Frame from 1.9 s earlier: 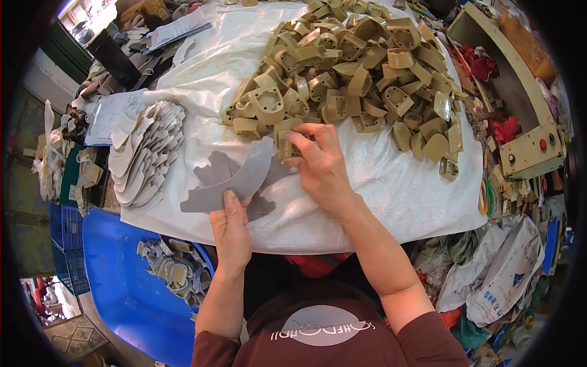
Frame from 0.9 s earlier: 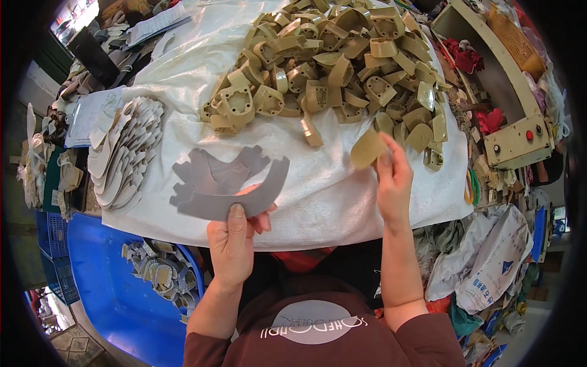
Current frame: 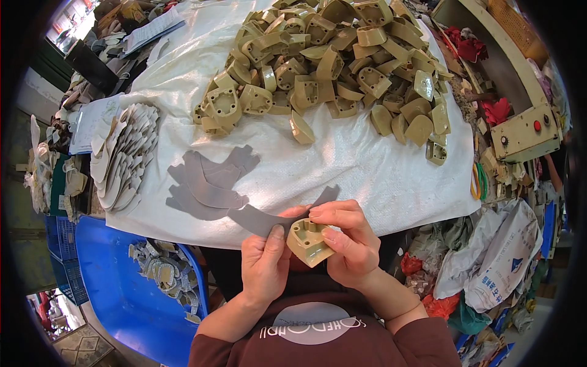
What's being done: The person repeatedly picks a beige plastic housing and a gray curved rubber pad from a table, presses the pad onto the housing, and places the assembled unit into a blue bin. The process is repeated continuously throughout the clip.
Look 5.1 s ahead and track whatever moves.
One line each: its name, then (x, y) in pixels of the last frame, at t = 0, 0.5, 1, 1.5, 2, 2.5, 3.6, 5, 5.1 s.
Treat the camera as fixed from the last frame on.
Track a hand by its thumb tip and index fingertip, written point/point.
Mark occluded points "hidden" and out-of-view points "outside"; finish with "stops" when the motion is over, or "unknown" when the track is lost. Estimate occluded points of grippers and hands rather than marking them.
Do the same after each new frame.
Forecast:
beige plastic housing: (310, 241) (303, 231) (300, 218) (311, 232) (290, 228) (298, 247) (307, 236) stops
gray curved pad: (283, 221) (280, 223) (296, 212) (296, 232) (304, 230) (313, 227) (318, 241) (295, 230) (293, 230)
left hand: (277, 229)/(298, 209) (276, 232)/(292, 209) (280, 229)/(283, 213) (300, 232)/(294, 229) (287, 237)/(284, 238) (298, 259)/(293, 259) (302, 241)/(296, 241) (296, 245)/(295, 193) (296, 240)/(295, 190)
right hand: (313, 237)/(321, 234) (307, 231)/(314, 225) (316, 233)/(304, 220) (311, 246)/(303, 228) (301, 246)/(302, 227) (343, 217)/(319, 216) (307, 225)/(300, 197) (309, 259)/(316, 207) (306, 263)/(312, 212)

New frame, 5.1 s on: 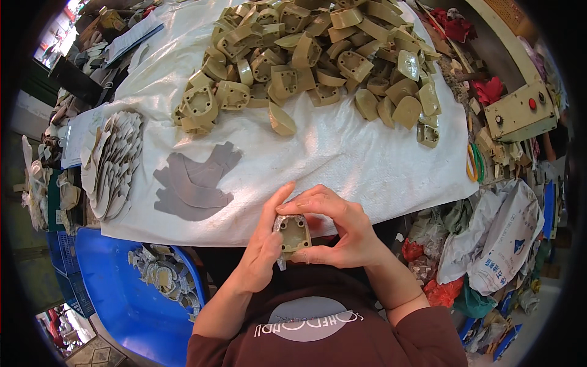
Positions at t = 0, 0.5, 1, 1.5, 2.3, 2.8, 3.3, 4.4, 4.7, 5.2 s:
beige plastic housing: (293, 234) (294, 246) (276, 227) (278, 216) (290, 228) (282, 221) (174, 251) hidden hidden hidden
gray curved pad: (279, 226) (279, 236) (267, 215) (277, 212) (295, 212) (285, 203) (174, 240) hidden hidden hidden
beige plastic housing: (281, 120) (281, 120) (281, 120) (281, 120) (281, 120) (281, 120) (281, 120) (281, 120) (281, 120) (286, 140)
gray curved pad: (189, 191) (189, 191) (189, 191) (189, 191) (189, 191) (189, 191) (189, 191) (225, 214) (259, 190) (258, 189)
left hand: (281, 236)/(281, 184) (260, 244)/(283, 184) (265, 219)/(257, 182) (307, 255)/(249, 184) (297, 237)/(277, 211) (291, 220)/(267, 211) (187, 247)/(159, 239) (223, 231)/(235, 203) (218, 207)/(242, 178) (251, 193)/(239, 176)
right hand: (295, 259)/(295, 206) (284, 222)/(282, 228) (291, 233)/(271, 201) (278, 238)/(286, 201) (303, 200)/(294, 207) (293, 210)/(281, 196) (239, 211)/(232, 194) (265, 228)/(255, 227) (287, 115)/(281, 96) (294, 146)/(286, 126)

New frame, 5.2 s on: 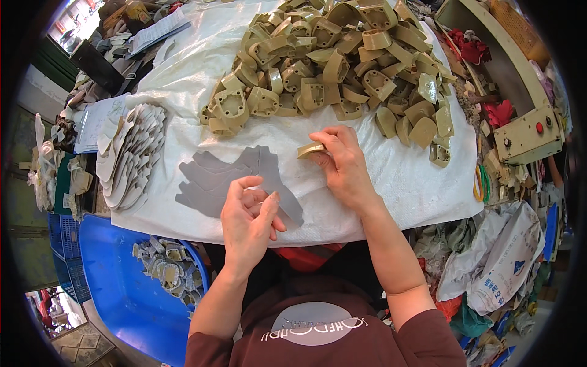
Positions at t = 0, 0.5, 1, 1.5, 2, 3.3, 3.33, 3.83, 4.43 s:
beige plastic housing: (312, 150) (364, 173) (331, 236) (326, 239) (321, 238) (322, 241) (322, 239) (301, 228) (317, 226)
gray curved pad: (281, 195) (270, 205) (290, 215) (296, 218) (297, 222) hidden hidden (314, 200) (331, 219)
left hand: (273, 198)/(262, 180) (293, 222)/(273, 182) (300, 224)/(308, 204) (289, 224)/(309, 203) (289, 230)/(310, 207) (319, 240)/(308, 233) (320, 240)/(310, 234) (292, 241)/(291, 243) (311, 242)/(315, 239)
right hand: (316, 156)/(311, 136) (359, 185)/(375, 159) (328, 234)/(343, 222) (321, 238)/(335, 230) (317, 233)/(330, 228) (317, 251)/(309, 233) (317, 249)/(310, 232) (328, 235)/(326, 214) (344, 224)/(323, 217)

